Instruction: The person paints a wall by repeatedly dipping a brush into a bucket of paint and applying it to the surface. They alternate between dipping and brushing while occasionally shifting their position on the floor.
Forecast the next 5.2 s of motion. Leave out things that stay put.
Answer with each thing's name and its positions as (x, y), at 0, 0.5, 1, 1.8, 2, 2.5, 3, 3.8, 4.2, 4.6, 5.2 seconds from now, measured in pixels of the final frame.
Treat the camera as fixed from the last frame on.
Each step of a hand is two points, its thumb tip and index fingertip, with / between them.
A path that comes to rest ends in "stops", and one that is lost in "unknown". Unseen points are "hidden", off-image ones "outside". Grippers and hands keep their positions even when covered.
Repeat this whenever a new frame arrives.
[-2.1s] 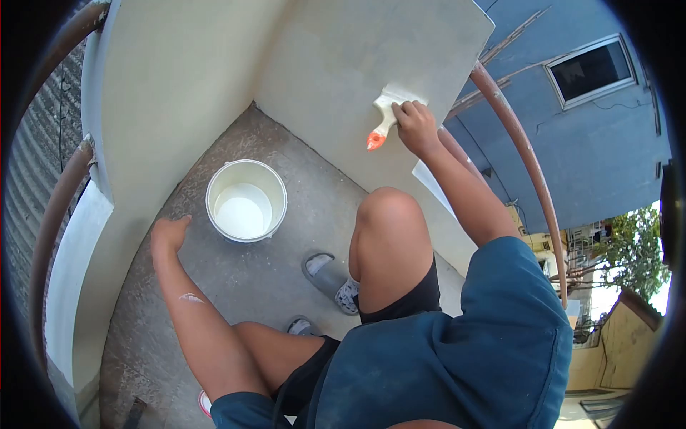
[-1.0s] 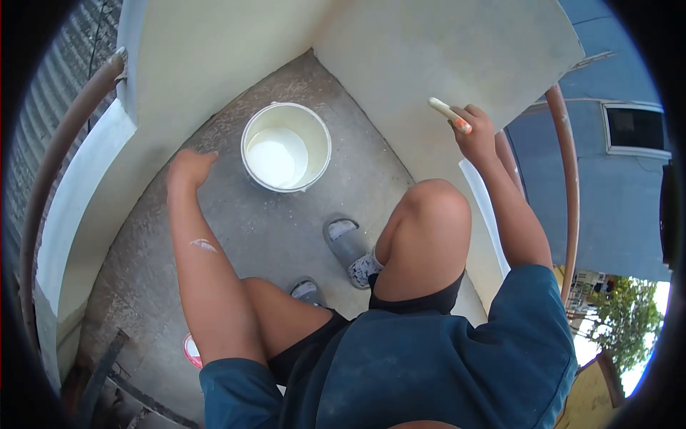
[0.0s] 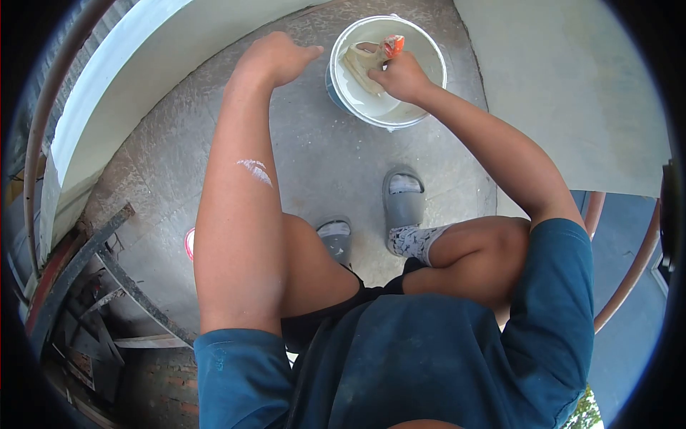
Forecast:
wide paintbrush with orange-tipped handle: (372, 61) (374, 60) (479, 67) (387, 57) (377, 58) (369, 59) (369, 60) (455, 54) (444, 46) (431, 70) (436, 69)
left hand: (318, 50)/(286, 52) (323, 51)/(287, 50) (325, 47)/(297, 48) (294, 62)/(261, 57) (293, 68)/(260, 60) (297, 73)/(263, 65) (298, 73)/(270, 74) (301, 76)/(267, 67) (282, 88)/(250, 81) (272, 90)/(240, 84) (265, 86)/(239, 81)
right hand: (373, 72)/(361, 47) (374, 72)/(364, 48) (485, 71)/(470, 54) (382, 69)/(372, 48) (371, 68)/(364, 48) (357, 72)/(352, 52) (359, 73)/(354, 55) (468, 47)/(450, 31) (436, 60)/(433, 39) (416, 84)/(414, 59) (425, 83)/(419, 59)

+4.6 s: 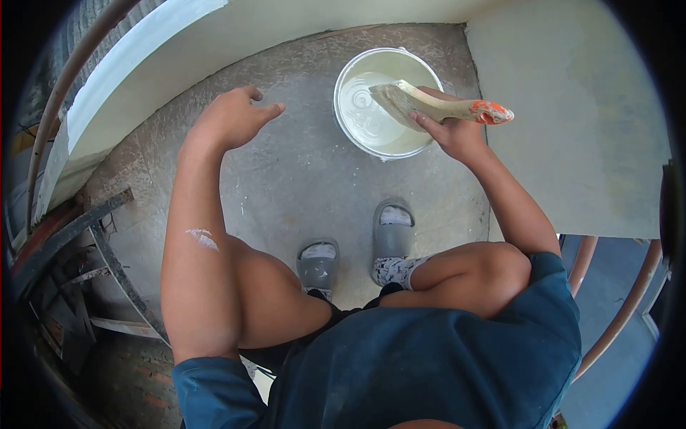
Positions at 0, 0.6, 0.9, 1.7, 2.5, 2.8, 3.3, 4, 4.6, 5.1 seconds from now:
wide paintbrush with orange-tipped handle: (429, 106) (431, 105) (414, 113) (424, 104) (419, 120) (457, 98) (579, 133) (576, 132) (553, 129) (591, 149)
left hand: (276, 108)/(249, 97) (271, 103)/(249, 94) (275, 101)/(251, 92) (267, 104)/(247, 95) (291, 101)/(269, 89) (295, 97)/(272, 87) (277, 103)/(257, 93) (277, 100)/(257, 91) (273, 109)/(256, 93) (283, 108)/(266, 95)
right hand: (413, 119)/(414, 95) (419, 118)/(416, 94) (409, 120)/(406, 98) (412, 117)/(411, 93) (412, 126)/(415, 105) (446, 100)/(444, 92) (569, 129)/(579, 124) (567, 132)/(574, 126) (547, 131)/(554, 123) (583, 144)/(592, 138)

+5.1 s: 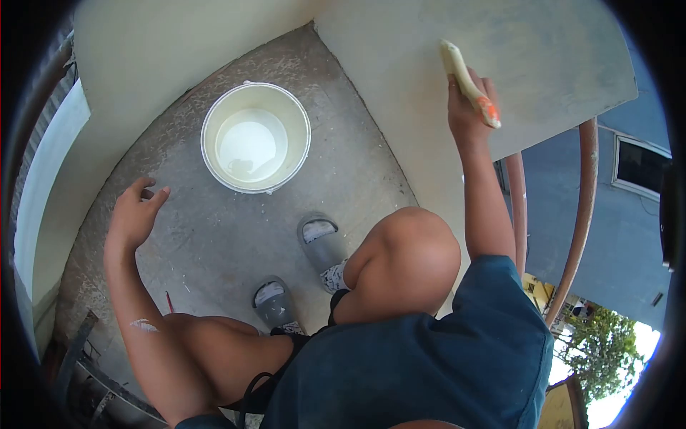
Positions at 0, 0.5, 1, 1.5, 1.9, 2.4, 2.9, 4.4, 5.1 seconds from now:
wide paintbrush with orange-tipped handle: (463, 77) (439, 79) (462, 88) (517, 50) (491, 92) (492, 121) (477, 123) (523, 77) (497, 36)
left hand: (164, 191)/(150, 184) (167, 187)/(152, 179) (170, 171)/(154, 163) (172, 154)/(156, 147) (174, 151)/(157, 143) (174, 106)/(161, 108) (194, 72)/(185, 72) (252, 61)/(241, 50) (401, 262)/(393, 248)
right hand: (452, 78)/(459, 67) (437, 85)/(441, 75) (459, 96)/(464, 82) (512, 59)/(520, 49) (486, 95)/(494, 82) (486, 120)/(495, 110) (482, 134)/(484, 112) (529, 93)/(531, 79) (507, 55)/(509, 39)

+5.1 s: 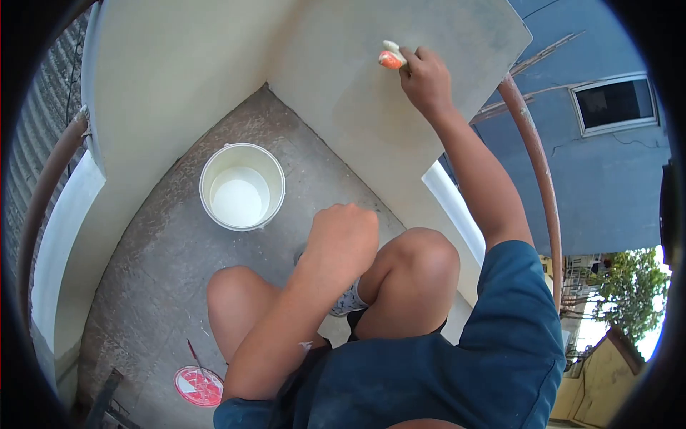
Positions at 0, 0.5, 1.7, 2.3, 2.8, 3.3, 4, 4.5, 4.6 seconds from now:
wide paintbrush with orange-tipped handle: (393, 55) (331, 136) (479, 54) (468, 10) (475, 35) (462, 70) (477, 26) (473, 79) (456, 108)
left hand: (365, 240)/(357, 232) (338, 249)/(323, 246) (333, 224)/(314, 221) (324, 224)/(304, 222) (325, 219)/(306, 217) stops
right hand: (405, 66)/(402, 53) (344, 135)/(342, 131) (490, 64)/(484, 46) (477, 27)/(474, 13) (488, 44)/(481, 24) (478, 73)/(470, 57) (490, 34)/(485, 15) (482, 90)/(474, 72) (466, 115)/(457, 99)

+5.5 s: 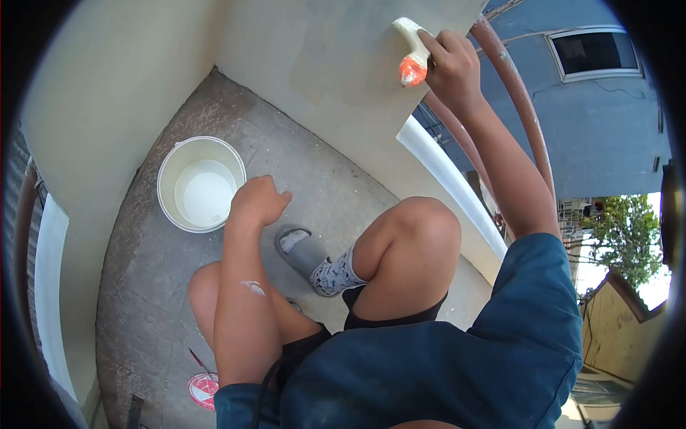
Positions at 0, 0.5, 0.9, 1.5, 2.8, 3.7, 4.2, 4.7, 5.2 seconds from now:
wide paintbrush with orange-tipped handle: (415, 46) (403, 81) (358, 145) (373, 90) (418, 103) (455, 71) (469, 34) (382, 37) (354, 1)
right hand: (428, 54)/(420, 34) (415, 91)/(407, 74) (370, 143)/(360, 133) (385, 104)/(380, 94) (425, 110)/(423, 98) (456, 81)/(463, 71) (472, 45)/(480, 37) (389, 48)/(398, 44) (367, 12)/(377, 6)

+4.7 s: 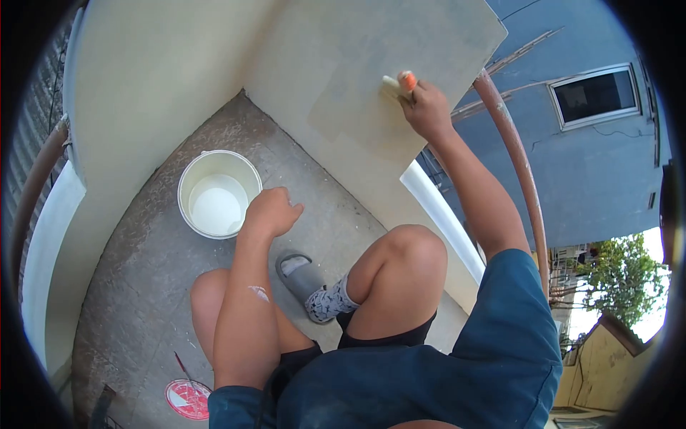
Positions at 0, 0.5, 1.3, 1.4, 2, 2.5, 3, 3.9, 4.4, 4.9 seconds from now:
wide paintbrush with orange-tipped handle: (399, 87) (380, 53) outside outside outside outside (280, 89) (247, 127) (251, 150) (290, 148)
left hand: (299, 207)/(283, 205) (296, 204)/(279, 202) (306, 199)/(289, 198) (307, 205)/(291, 204) (292, 213)/(275, 212) (285, 214)/(268, 213) (293, 255)/(277, 255) (153, 325)/(147, 323) (211, 313)/(204, 303) (216, 298)/(197, 284)
right hand: (403, 98)/(411, 94) (389, 63)/(398, 59) outside outside outside outside (277, 99)/(287, 94) (247, 118)/(239, 119) (251, 147)/(244, 149) (288, 150)/(283, 143)

